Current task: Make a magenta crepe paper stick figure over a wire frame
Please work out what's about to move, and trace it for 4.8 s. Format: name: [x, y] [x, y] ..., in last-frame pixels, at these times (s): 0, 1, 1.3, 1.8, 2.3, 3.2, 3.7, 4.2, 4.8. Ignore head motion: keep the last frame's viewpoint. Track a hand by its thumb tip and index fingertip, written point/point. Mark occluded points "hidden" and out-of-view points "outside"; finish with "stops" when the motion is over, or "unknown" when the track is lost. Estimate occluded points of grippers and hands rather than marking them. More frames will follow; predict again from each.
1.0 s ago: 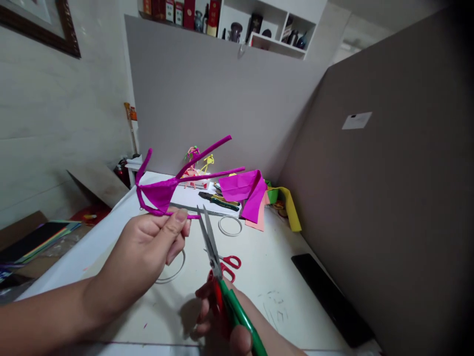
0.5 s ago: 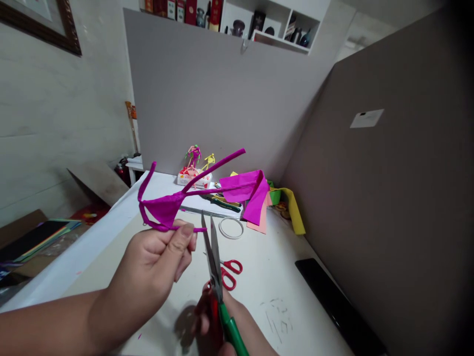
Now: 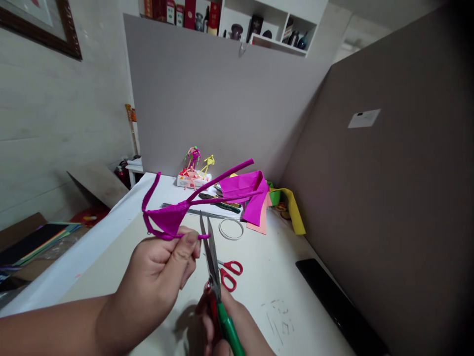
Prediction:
magenta crepe paper stick figure: [169, 219] [171, 224] [174, 228] [172, 228] [167, 236] [164, 228] [169, 207] [184, 210] [211, 239]
large scissors with green and red handles: [216, 290] [215, 285] [217, 288] [216, 291] [215, 291] [224, 278] [199, 239] [173, 223] [181, 223]
left hand: [196, 235]/[195, 268] [197, 240]/[196, 274] [200, 246]/[197, 279] [201, 252]/[192, 293] [199, 262]/[200, 278] [190, 251]/[194, 266] [189, 232]/[162, 269] [193, 235]/[161, 250] [202, 269]/[185, 279]
right hand: [201, 317]/[203, 325] [208, 325]/[198, 316] [207, 327]/[203, 324] [196, 336]/[203, 333] [204, 327]/[200, 337] [226, 323]/[211, 335] [206, 250]/[212, 243] [192, 216]/[192, 217] [226, 225]/[221, 228]

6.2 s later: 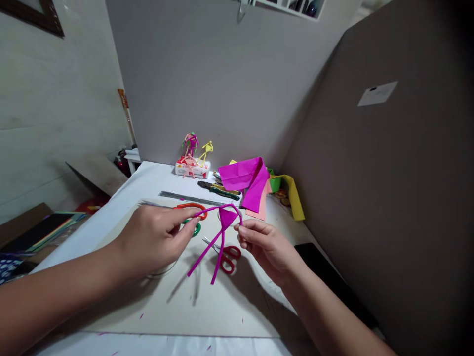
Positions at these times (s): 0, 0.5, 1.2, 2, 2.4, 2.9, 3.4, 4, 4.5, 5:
magenta crepe paper stick figure: [227, 218] [228, 226] [217, 236] [222, 228] [219, 227] [223, 242] [227, 247] [228, 251] [230, 259] [231, 254]
left hand: [195, 222]/[201, 217] [195, 239]/[176, 256] [199, 251]/[184, 270] [214, 249]/[194, 266] [220, 264]/[219, 275] [222, 276]/[197, 285] [222, 275]/[194, 283] [219, 273]/[195, 284] [224, 280]/[195, 291] [226, 276]/[199, 291]
right hand: [239, 231]/[239, 232] [242, 235]/[238, 232] [227, 247]/[226, 245] [234, 237]/[232, 235] [230, 240]/[228, 241] [230, 241]/[230, 240] [232, 240]/[238, 232] [232, 239]/[229, 238] [234, 242]/[232, 248] [237, 237]/[228, 240]

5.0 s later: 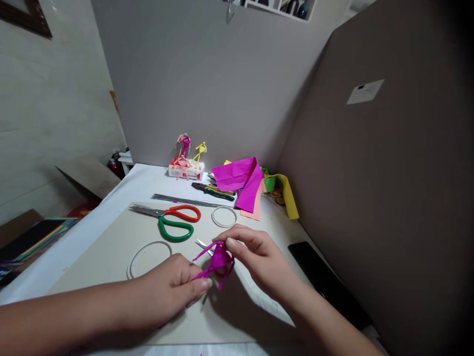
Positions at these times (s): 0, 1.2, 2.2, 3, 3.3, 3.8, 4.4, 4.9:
magenta crepe paper stick figure: [219, 258] [190, 217] [191, 234] [195, 217] [193, 214] [207, 208] [198, 220] [183, 237]
left hand: [214, 281]/[185, 299] [196, 234]/[202, 251] [194, 255]/[205, 258] [207, 242]/[210, 248] [208, 247]/[204, 249] [202, 243]/[196, 260] [161, 213]/[160, 216] [181, 241]/[166, 253]
right hand: [224, 241]/[216, 244] [188, 286]/[192, 291] [187, 285]/[198, 283] [192, 270]/[199, 272] [198, 265]/[206, 269] [207, 253]/[212, 258] [213, 262]/[221, 260] [197, 287]/[209, 283]

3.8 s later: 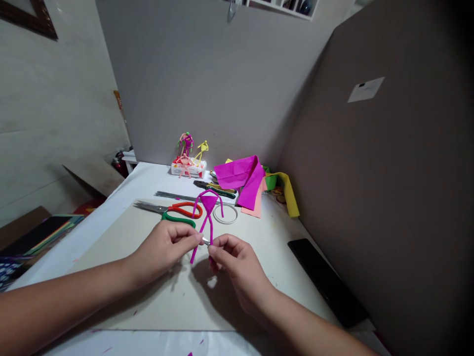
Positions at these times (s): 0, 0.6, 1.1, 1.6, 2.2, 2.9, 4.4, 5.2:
magenta crepe paper stick figure: [209, 204] [200, 224] [183, 249] [203, 267] [197, 273] [196, 263] stops
magenta crepe paper sheet: [242, 175] [242, 175] [242, 175] [242, 175] [242, 175] [241, 176] [89, 288] [106, 285]
left hand: [204, 236]/[199, 252] [166, 207]/[165, 210] [184, 233]/[170, 245] [196, 245]/[185, 256] [175, 253]/[174, 261] [169, 246]/[166, 252] [78, 269]/[107, 248] [81, 254]/[125, 230]
right hand: [208, 245]/[213, 251] [214, 254]/[222, 252] [199, 276]/[210, 273] [214, 245]/[215, 241] [214, 254]/[210, 251] [246, 179]/[249, 175] unknown

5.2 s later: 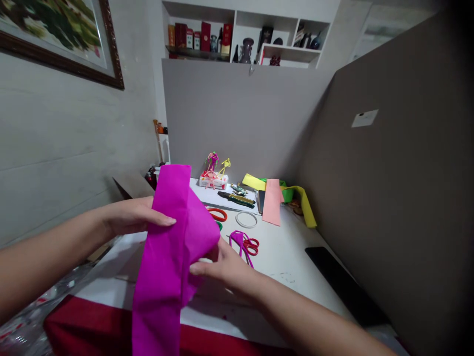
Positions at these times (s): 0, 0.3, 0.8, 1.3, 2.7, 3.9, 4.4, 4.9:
small red-handled scissors: [247, 244] [247, 244] [247, 244] [245, 244] [257, 231] [170, 302] [165, 292] [165, 291]
magenta crepe paper sheet: [172, 252] [159, 267] [165, 269] [166, 266] [169, 268] [162, 268] stops
coil of silver wire: [194, 245] [194, 245] [199, 249] [212, 248] stops
left hand: [176, 220]/[188, 215] [161, 212]/[160, 196] [180, 254]/[182, 232] [181, 250]/[184, 228] [184, 247]/[190, 229] [182, 248]/[185, 226] stops
right hand: [189, 273]/[193, 232] [173, 259]/[173, 252] [205, 263]/[201, 264] [236, 229]/[234, 228] [264, 237]/[261, 239] [169, 320]/[177, 352] [166, 307]/[169, 338] [167, 305]/[167, 336]

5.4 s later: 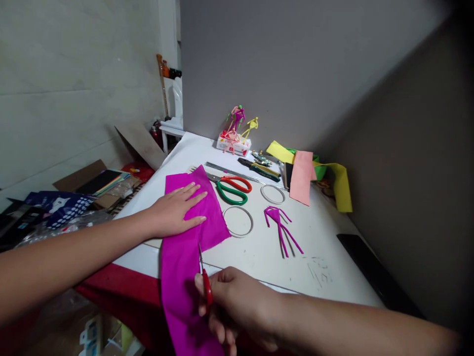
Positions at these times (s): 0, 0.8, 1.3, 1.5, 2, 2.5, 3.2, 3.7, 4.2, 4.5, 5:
small red-handled scissors: [204, 274] [204, 268] [203, 262] [203, 259] [201, 253] [200, 244] [221, 280] [236, 268] [224, 272] [203, 275] [200, 269]
magenta crepe paper sheet: [187, 242] [187, 242] [186, 241] [186, 241] [185, 241] [184, 240] [185, 246] [186, 257] [185, 250] stops
right hand: [195, 276]/[199, 314] [195, 268]/[200, 302] [193, 260]/[198, 292] [194, 258]/[199, 288] [192, 253]/[197, 279] [193, 245]/[197, 271] [206, 289]/[216, 317] [224, 281]/[237, 303] [220, 269]/[213, 315] [193, 267]/[189, 319] [191, 263]/[185, 306]

